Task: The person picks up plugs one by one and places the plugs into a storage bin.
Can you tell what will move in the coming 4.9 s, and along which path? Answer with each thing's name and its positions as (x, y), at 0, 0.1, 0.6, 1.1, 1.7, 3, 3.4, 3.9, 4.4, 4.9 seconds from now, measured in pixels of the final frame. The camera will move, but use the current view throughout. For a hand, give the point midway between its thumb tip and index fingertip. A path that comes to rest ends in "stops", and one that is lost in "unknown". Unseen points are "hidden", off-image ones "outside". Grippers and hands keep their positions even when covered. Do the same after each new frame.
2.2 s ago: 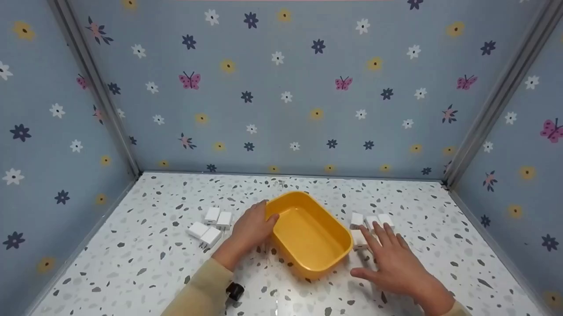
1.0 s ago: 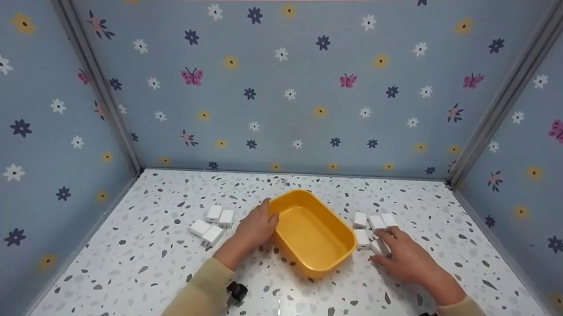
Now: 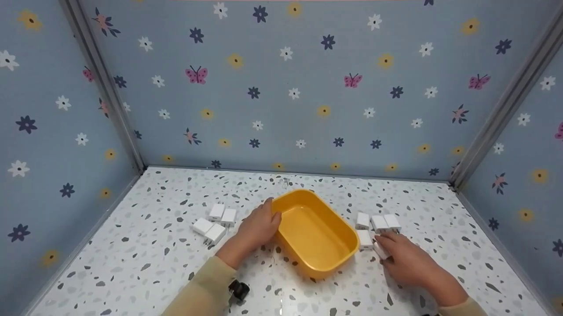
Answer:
white plug adapter: (381, 250) (381, 250) (380, 247) (380, 239) (367, 235) (327, 229) (317, 225) (306, 219) hidden hidden
right hand: (371, 244) (370, 245) (368, 243) (367, 238) (357, 236) (320, 231) (312, 228) (303, 221) (296, 217) (290, 216)

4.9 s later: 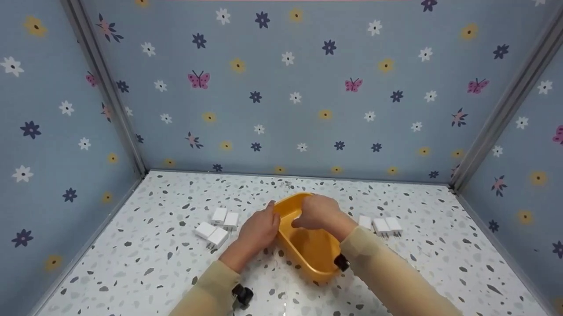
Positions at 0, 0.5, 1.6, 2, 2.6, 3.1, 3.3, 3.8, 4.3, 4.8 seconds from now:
right hand: (293, 220) (291, 218) (280, 225) (283, 225) (281, 224) (281, 223) (281, 221) (285, 210) (294, 208) (312, 212)

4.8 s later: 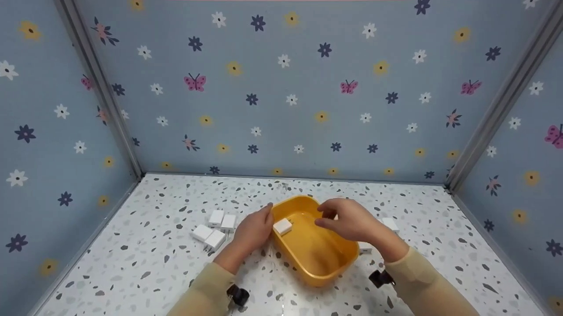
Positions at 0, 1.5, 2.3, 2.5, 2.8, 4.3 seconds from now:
right hand: (309, 213) (351, 237) (371, 237) (372, 241) (382, 254) (387, 269)

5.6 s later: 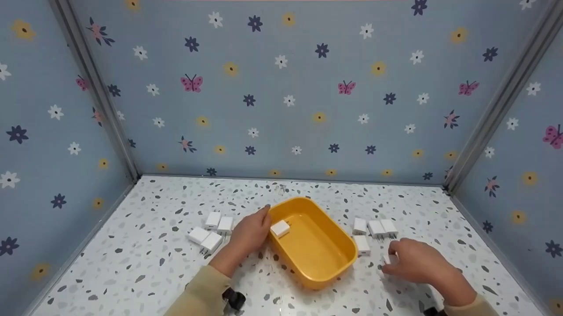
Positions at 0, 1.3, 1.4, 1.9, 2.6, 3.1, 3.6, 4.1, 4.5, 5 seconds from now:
white plug adapter: (393, 260) (380, 243) (377, 242) (367, 237) (351, 230) (341, 227) (331, 226) (318, 227) (310, 226) (298, 227)
right hand: (378, 259) (368, 241) (366, 241) (355, 235) (338, 230) (330, 226) (321, 226) (308, 226) (300, 226) (291, 230)

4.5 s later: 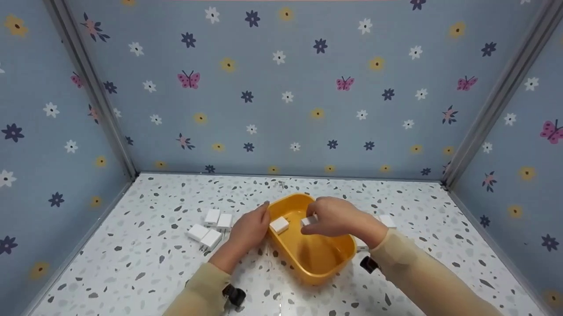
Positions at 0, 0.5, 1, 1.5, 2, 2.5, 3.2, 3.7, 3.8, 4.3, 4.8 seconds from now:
white plug adapter: (309, 222) (297, 224) (290, 227) (289, 229) hidden hidden hidden (285, 237) stops
right hand: (299, 222) (290, 226) (285, 230) (285, 229) (283, 228) (283, 231) (278, 232) (285, 234) (284, 234) (281, 230) (281, 225)

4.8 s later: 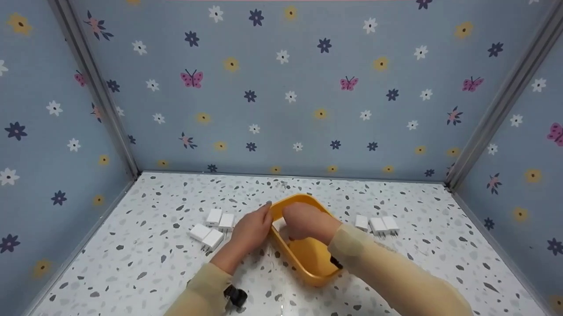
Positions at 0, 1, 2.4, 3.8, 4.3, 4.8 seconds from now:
right hand: (283, 226) (313, 203) (348, 228) (351, 238) stops

